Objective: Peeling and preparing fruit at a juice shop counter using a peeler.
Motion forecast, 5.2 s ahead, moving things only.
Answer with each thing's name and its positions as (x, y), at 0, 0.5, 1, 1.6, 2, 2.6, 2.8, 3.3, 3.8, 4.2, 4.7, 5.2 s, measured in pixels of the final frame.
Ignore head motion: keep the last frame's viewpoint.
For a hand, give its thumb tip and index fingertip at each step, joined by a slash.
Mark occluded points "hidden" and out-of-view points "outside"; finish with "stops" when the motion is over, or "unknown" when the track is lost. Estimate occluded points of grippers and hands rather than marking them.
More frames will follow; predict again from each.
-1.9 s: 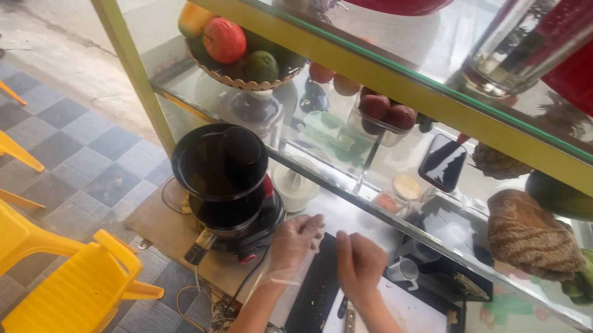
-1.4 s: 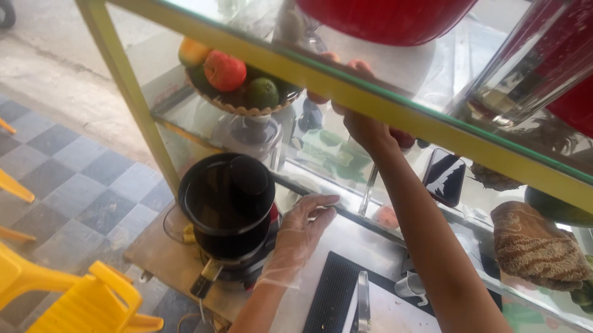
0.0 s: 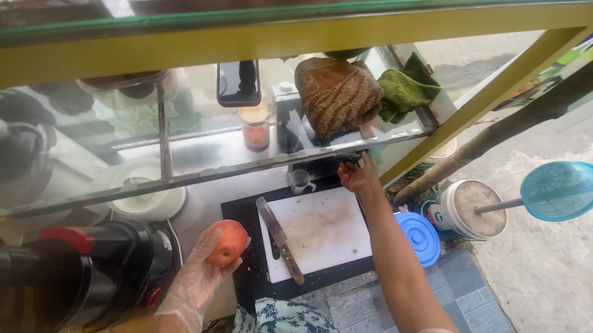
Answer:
red apple: (225, 242) (231, 247) (266, 250) (383, 325) (363, 321) (323, 276) (331, 246) (310, 243) (313, 239) (308, 238) (299, 231) (310, 241)
pale green peeler-grater: (350, 158) (356, 160) (349, 220) (410, 296) (377, 302) (337, 241) (328, 227) (307, 230) (311, 226) (312, 233) (312, 242) (313, 252)
left hand: (216, 235)/(220, 227) (220, 236)/(232, 231) (257, 234)/(268, 232) (390, 316)/(393, 303) (368, 315)/(369, 309) (326, 268)/(326, 265) (329, 238)/(333, 236) (316, 240)/(317, 237) (311, 233)/(314, 234) (307, 230)/(313, 235) (288, 226)/(304, 225) (312, 234)/(310, 230)
right hand: (364, 151)/(347, 163) (368, 150)/(358, 154) (346, 235)/(342, 222) (408, 320)/(411, 299) (381, 319)/(379, 307) (333, 258)/(333, 253) (341, 227)/(342, 222) (337, 220)/(338, 216) (342, 231)/(342, 226) (342, 220)/(340, 215) (345, 214)/(342, 210) (345, 212)/(342, 206)

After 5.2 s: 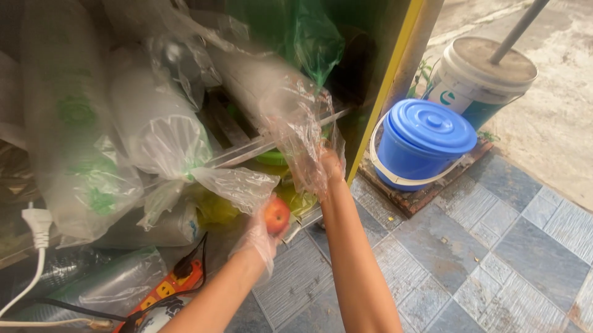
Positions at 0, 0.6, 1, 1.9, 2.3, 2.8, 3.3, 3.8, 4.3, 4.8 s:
red apple: (275, 216) (270, 220) (284, 235) (254, 229) (248, 244) (334, 284) (475, 208) outside (574, 4) (543, 9)
pale green peeler-grater: (288, 231) (245, 204) (259, 222) (232, 218) (271, 244) (334, 247) (464, 173) outside outside outside
green plastic basket: (275, 157) (290, 167) (307, 189) (278, 177) (269, 176) hidden hidden hidden hidden hidden
left hand: (271, 195)/(270, 200) (258, 200)/(259, 202) (276, 213)/(273, 218) (242, 212)/(248, 213) (239, 221)/(248, 219) (328, 255)/(338, 260) (478, 183)/(465, 188) outside outside/(543, 3) outside/(510, 8)
right hand: (313, 151)/(305, 146) (325, 156)/(316, 156) (339, 182)/(333, 188) (300, 174)/(296, 180) (286, 193)/(280, 190) (353, 261)/(352, 260) (491, 195)/(472, 191) outside outside outside

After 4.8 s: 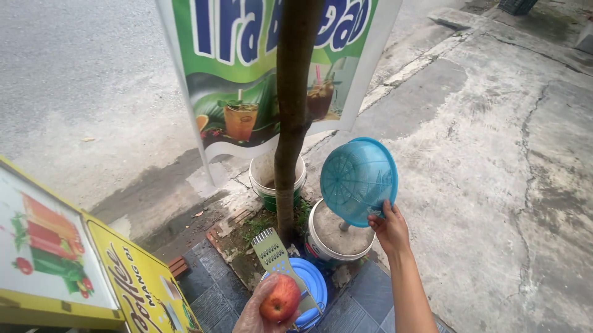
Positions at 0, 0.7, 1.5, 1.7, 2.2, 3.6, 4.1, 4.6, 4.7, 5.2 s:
red apple: (279, 298) outside outside outside outside outside outside outside outside outside
pale green peeler-grater: (279, 264) outside outside outside outside outside outside outside outside outside
light blue plastic colander: (359, 181) outside outside stops
left hand: (269, 281)/(273, 275) outside outside outside outside outside outside outside outside outside
right hand: (387, 202)/(380, 201) outside outside outside outside outside outside outside outside outside

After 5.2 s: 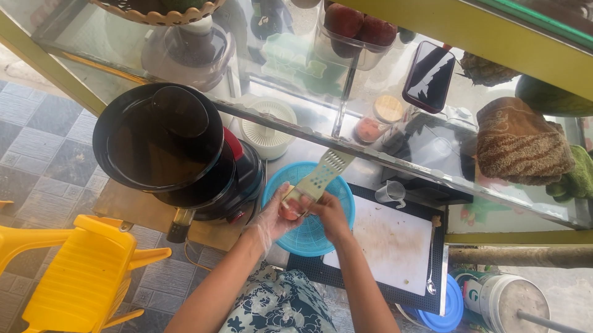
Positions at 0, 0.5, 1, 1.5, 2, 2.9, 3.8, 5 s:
pale green peeler-grater: (317, 180) (340, 179) (328, 178) (339, 178) (332, 178) (337, 178) (321, 178) (326, 173)
right hand: (306, 196)/(303, 192) (322, 194)/(320, 188) (322, 189)/(316, 190) (321, 191)/(315, 187) (324, 187)/(318, 189) (324, 194)/(325, 187) (304, 201)/(301, 193) (316, 190)/(311, 189)

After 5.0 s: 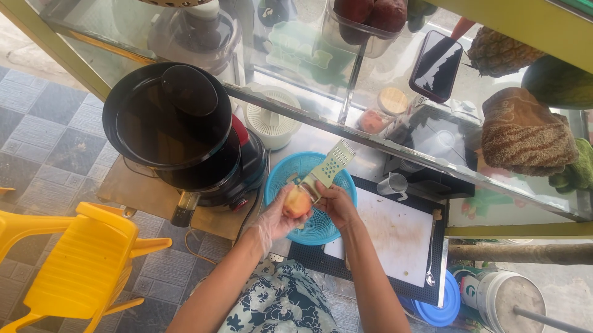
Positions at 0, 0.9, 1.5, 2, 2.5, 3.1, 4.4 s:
pale green peeler-grater: (327, 170) (341, 174) (316, 175) (339, 174) (320, 174) (339, 172) (346, 172)
left hand: (290, 184)/(305, 194) (280, 180)/(292, 183) (283, 180)/(295, 184) (277, 178)/(294, 187) (287, 181)/(295, 184) (276, 176)/(295, 185) (283, 179)/(291, 183)
right hand: (316, 187)/(311, 186) (325, 185)/(320, 181) (300, 196)/(297, 189) (323, 186)/(323, 182) (305, 192)/(302, 188) (322, 186)/(316, 181) (330, 178)/(320, 178)

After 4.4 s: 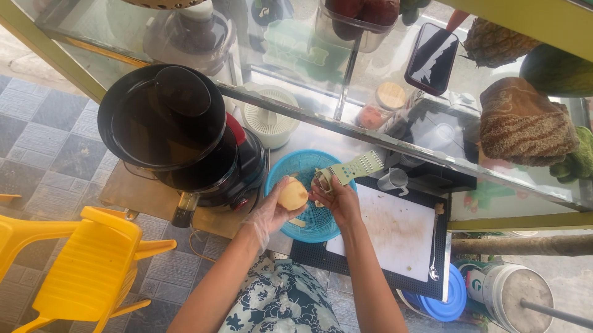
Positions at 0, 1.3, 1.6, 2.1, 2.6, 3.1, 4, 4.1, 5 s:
pale green peeler-grater: (349, 171) (316, 167) (341, 168) (329, 168) (330, 170) (351, 172) (344, 170) (351, 173) (327, 172)
left hand: (285, 178)/(293, 182) (283, 174)/(296, 182) (280, 175)/(292, 183) (286, 181)/(299, 188) (281, 174)/(287, 179) (279, 175)/(293, 181) (291, 182)/(299, 178) (303, 198)/(293, 178) (305, 216)/(298, 186)
right hand: (333, 177)/(323, 177) (300, 192)/(298, 182) (321, 181)/(317, 177) (315, 181)/(308, 179) (315, 182)/(310, 174) (332, 183)/(328, 178) (328, 181)/(327, 177) (331, 182)/(329, 179) (320, 185)/(313, 185)

